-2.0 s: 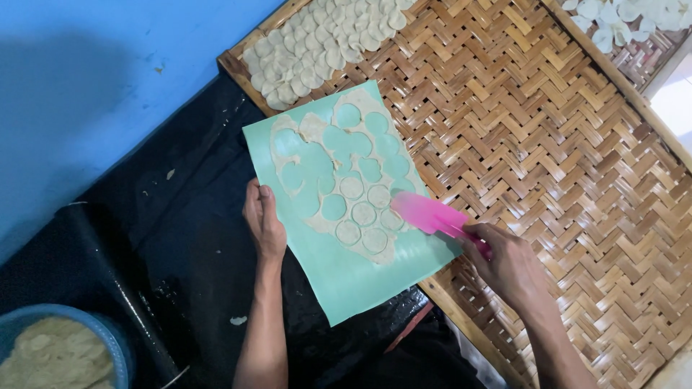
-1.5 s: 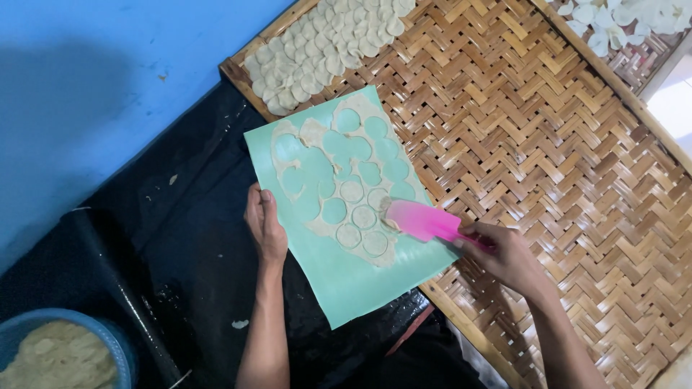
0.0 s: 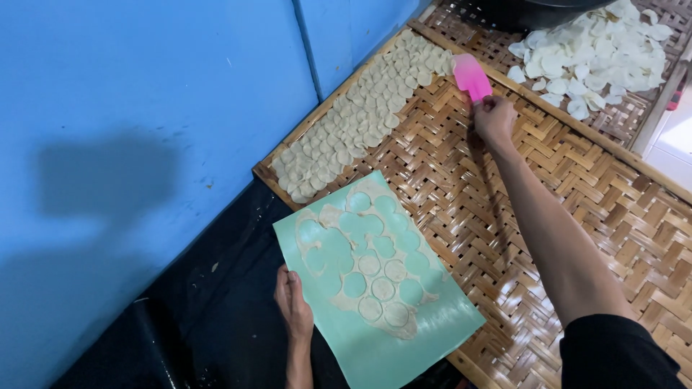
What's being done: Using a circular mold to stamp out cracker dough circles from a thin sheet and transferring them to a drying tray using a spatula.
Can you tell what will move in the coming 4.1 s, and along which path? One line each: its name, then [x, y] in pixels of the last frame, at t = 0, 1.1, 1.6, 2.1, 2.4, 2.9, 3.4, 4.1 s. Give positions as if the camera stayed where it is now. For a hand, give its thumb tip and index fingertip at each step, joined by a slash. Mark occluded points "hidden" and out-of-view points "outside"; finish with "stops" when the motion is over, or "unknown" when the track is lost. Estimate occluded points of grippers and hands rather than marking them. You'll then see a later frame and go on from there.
pink spatula: [475, 81] [438, 268] [439, 285] [438, 276] [437, 269] [449, 256] [446, 260] [443, 256]
green mat with thin dough sheet: [373, 283] [362, 277] stops
left hand: [293, 274]/[302, 261] [282, 277]/[288, 262] stops
right hand: [477, 102]/[480, 106] [467, 297]/[467, 282] [468, 314]/[473, 303] [467, 305]/[471, 296] [463, 297]/[469, 290] [475, 289]/[482, 281] [471, 289]/[476, 280] [469, 286]/[475, 275]

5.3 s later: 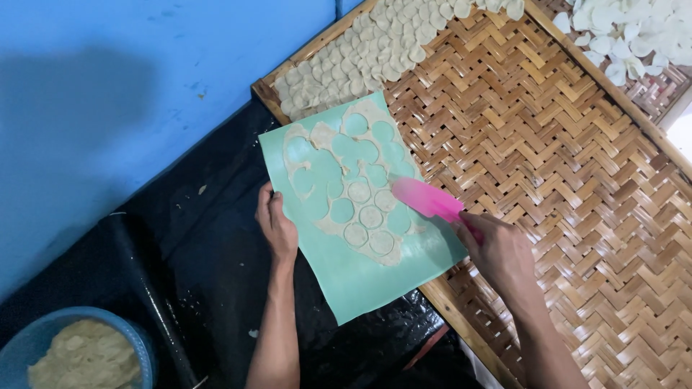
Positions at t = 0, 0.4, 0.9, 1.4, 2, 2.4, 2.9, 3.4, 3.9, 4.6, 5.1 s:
pink spatula: [434, 202] [430, 201] [425, 206] [490, 97] [531, 30] [544, 22] [419, 206] [424, 236] [423, 233] [419, 236] [420, 242]
small dough circle: [385, 200] [385, 200] [385, 202] [464, 73] [512, 7] [511, 8] [511, 8] hidden hidden hidden hidden
right hand: [458, 228]/[461, 221] [454, 226]/[456, 217] [453, 228]/[449, 217] [497, 131]/[498, 126] [531, 63]/[536, 54] [537, 73]/[550, 53] [448, 231]/[447, 215] [457, 260]/[460, 245] [450, 258]/[452, 244] [453, 254]/[451, 240] [453, 258]/[448, 251]

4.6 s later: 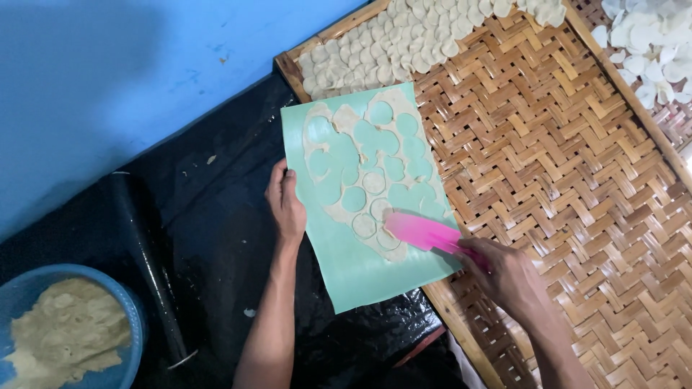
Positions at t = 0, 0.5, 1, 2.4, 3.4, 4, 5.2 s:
pink spatula: [429, 234] [429, 241] [433, 236] [448, 253] [441, 270] [440, 273] [430, 250]
small dough circle: [388, 238] [386, 238] [387, 239] [390, 237] [391, 242] [391, 244] [392, 255]
right hand: [463, 257]/[461, 243] [462, 261]/[456, 253] [466, 261]/[462, 247] [480, 284]/[484, 271] [482, 290]/[476, 274] [486, 293]/[479, 274] [458, 268]/[457, 265]

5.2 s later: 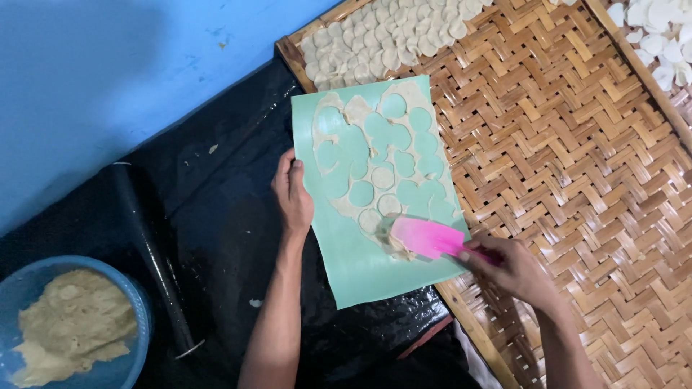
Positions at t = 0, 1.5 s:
pink spatula: [436, 239] [453, 246]
right hand: [465, 257]/[463, 254] [495, 270]/[481, 249]

